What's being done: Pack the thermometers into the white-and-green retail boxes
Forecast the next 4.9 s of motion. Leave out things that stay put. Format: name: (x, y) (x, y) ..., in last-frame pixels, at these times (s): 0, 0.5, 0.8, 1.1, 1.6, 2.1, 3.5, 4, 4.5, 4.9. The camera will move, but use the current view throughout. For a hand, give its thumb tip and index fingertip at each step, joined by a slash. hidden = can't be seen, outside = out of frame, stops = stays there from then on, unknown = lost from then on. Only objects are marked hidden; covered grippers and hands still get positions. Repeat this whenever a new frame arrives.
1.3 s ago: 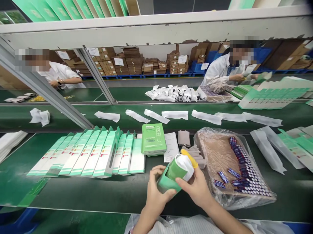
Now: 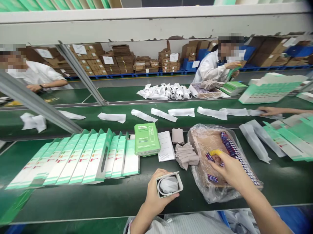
white-and-green retail box: (170, 185) (171, 183) (170, 183) (173, 188) (173, 184) (172, 184) (164, 111) (216, 109) stops
blue battery pack: (210, 158) (170, 184) (170, 185) hidden hidden hidden hidden hidden hidden hidden
green manual booklet: (147, 137) (147, 137) (147, 137) (147, 137) (147, 137) (147, 137) (147, 137) (144, 136) (150, 162) (162, 163)
white paper leaflet: (166, 146) (166, 146) (166, 146) (166, 146) (166, 146) (166, 146) (166, 146) (163, 147) (197, 138) (164, 168)
left hand: (177, 194)/(168, 176) (159, 203)/(162, 172) (168, 188)/(171, 175) (172, 215)/(168, 194) (170, 199)/(167, 193) (168, 196)/(169, 192) unknown
right hand: (209, 163)/(209, 158) (184, 180)/(180, 168) (173, 181)/(168, 169) (181, 182)/(173, 181) (176, 192)/(171, 184) (178, 191)/(172, 187) (166, 112)/(167, 111) (168, 159)/(165, 160) (200, 169)/(195, 152) (176, 189)/(164, 184)

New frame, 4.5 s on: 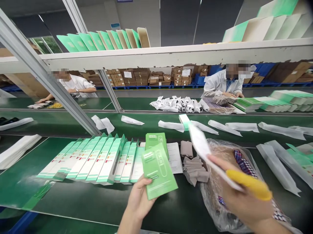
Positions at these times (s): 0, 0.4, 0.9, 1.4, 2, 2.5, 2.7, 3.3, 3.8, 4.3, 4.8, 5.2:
green manual booklet: (159, 171) (171, 175) (191, 200) (187, 195) (190, 205) (191, 200) (185, 192) (185, 187) outside outside (189, 214) (182, 205)
white paper leaflet: (208, 153) (173, 179) (179, 200) (174, 197) (176, 207) (178, 208) (173, 204) (174, 203) outside outside (171, 223) (168, 204)
grey cloth pouch: (186, 149) (186, 149) (186, 149) (185, 148) (182, 185) (178, 187) (172, 187) (173, 185) outside outside hidden hidden
thermometer in white sleeve: (171, 125) (171, 125) (171, 125) (171, 125) (171, 125) (171, 125) (199, 125) (202, 125) outside (213, 229) outside outside
left hand: (154, 178)/(155, 163) (169, 175)/(171, 167) (176, 184)/(178, 175) (171, 184)/(173, 178) (172, 182)/(173, 174) (178, 185)/(174, 172) (173, 185)/(171, 181) (172, 184)/(169, 176) outside outside/(195, 224) (174, 210)/(178, 197) (170, 203)/(176, 196)
right hand: (211, 184)/(206, 165) (185, 204)/(172, 196) (185, 171)/(178, 164) (183, 146)/(185, 142) (182, 171)/(182, 163) (183, 169)/(176, 164) (189, 133)/(186, 127) (202, 109)/(201, 112) (200, 164)/(207, 169) (212, 186)/(209, 165) (183, 204)/(180, 187) (183, 202)/(181, 185)

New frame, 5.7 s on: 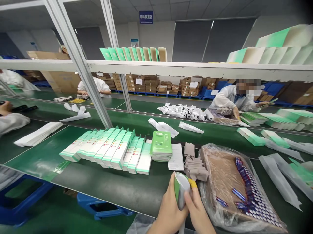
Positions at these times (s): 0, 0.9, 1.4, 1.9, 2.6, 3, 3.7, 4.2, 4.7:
green manual booklet: (178, 189) (176, 186) (182, 182) (189, 179) (188, 161) (174, 171) (171, 186) (173, 191) (176, 186)
thermometer in white sleeve: (184, 190) (185, 178) (188, 172) (192, 165) (192, 158) (182, 152) (181, 164) (183, 168) (183, 168)
white-and-green retail box: hidden (94, 144) (123, 169) (164, 187) (172, 189) (171, 184) (175, 182) (178, 184) (180, 180)
blue battery pack: (239, 195) (239, 195) (239, 195) (239, 195) (239, 195) (239, 195) (239, 195) (220, 189) (192, 179)
left hand: (187, 198)/(174, 173) (106, 139)/(103, 139) (110, 164)/(114, 151) (167, 207)/(173, 179) (173, 200)/(178, 175) (179, 189)/(174, 169) (180, 197)/(176, 177) (179, 197)/(178, 178) (185, 193)/(180, 174)
right hand: (184, 190)/(183, 177) (182, 176)/(180, 172) (189, 170)/(185, 167) (197, 164)/(189, 161) (192, 155)/(190, 148) (176, 180)/(176, 158) (175, 194)/(170, 181) (236, 186)/(231, 188) (198, 183)/(189, 180)

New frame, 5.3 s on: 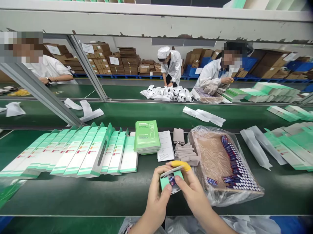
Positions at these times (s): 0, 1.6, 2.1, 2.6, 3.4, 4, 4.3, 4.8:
white-and-green retail box: (172, 181) (177, 194) (183, 110) (211, 107) stops
green manual booklet: (147, 135) (147, 135) (147, 135) (147, 135) (146, 149) (154, 159) (151, 157) (159, 174)
white paper leaflet: (165, 146) (165, 146) (165, 146) (165, 146) (164, 156) (163, 166) (156, 172) (161, 179)
left hand: (170, 182)/(171, 172) (168, 202)/(168, 192) unknown
right hand: (176, 175)/(173, 164) (177, 194)/(172, 179) (188, 108)/(187, 109) (172, 128)/(172, 127) unknown

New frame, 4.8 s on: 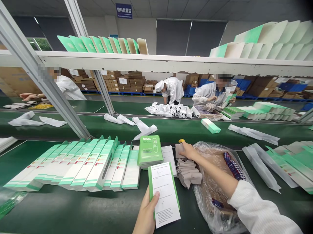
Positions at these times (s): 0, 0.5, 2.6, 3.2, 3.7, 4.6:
green manual booklet: (161, 190) (169, 189) (168, 191) (208, 214) (198, 216) (177, 202)
white paper leaflet: (165, 194) (173, 193) (171, 176) (209, 209) (202, 213) (178, 183)
grey cloth pouch: (180, 150) (176, 189) (172, 199) (208, 228) (198, 224) (178, 207)
thermometer in white sleeve: (145, 133) (145, 133) (192, 156) (188, 173) (193, 172) (202, 171)
left hand: (158, 188)/(154, 178) (166, 185)/(163, 175) (171, 197)/(165, 184) outside/(196, 197) (189, 230)/(204, 218) (178, 205)/(175, 187)
right hand: (178, 148)/(179, 144) (178, 184)/(175, 172) (186, 131)/(187, 132) (182, 146)/(179, 150) unknown

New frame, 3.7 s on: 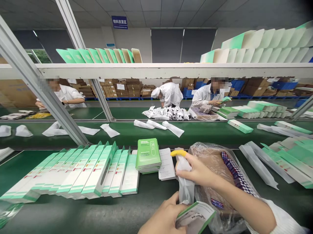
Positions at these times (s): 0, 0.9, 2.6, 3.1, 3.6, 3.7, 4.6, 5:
green manual booklet: (197, 217) (176, 204) hidden hidden (194, 191) (199, 176) (177, 176) (169, 192)
white paper leaflet: (200, 213) (176, 185) hidden hidden hidden hidden hidden hidden
grey cloth pouch: (195, 223) (175, 208) hidden hidden hidden hidden hidden hidden
thermometer in white sleeve: (190, 173) (198, 171) hidden hidden (209, 190) (211, 199) (182, 167) (174, 188)
white-and-green retail box: hidden hidden (70, 173) (112, 183) (169, 197) (174, 204) (172, 207) (167, 203)
left hand: (187, 231)/(201, 218) (176, 206)/(173, 189) (85, 163)/(80, 159) unknown

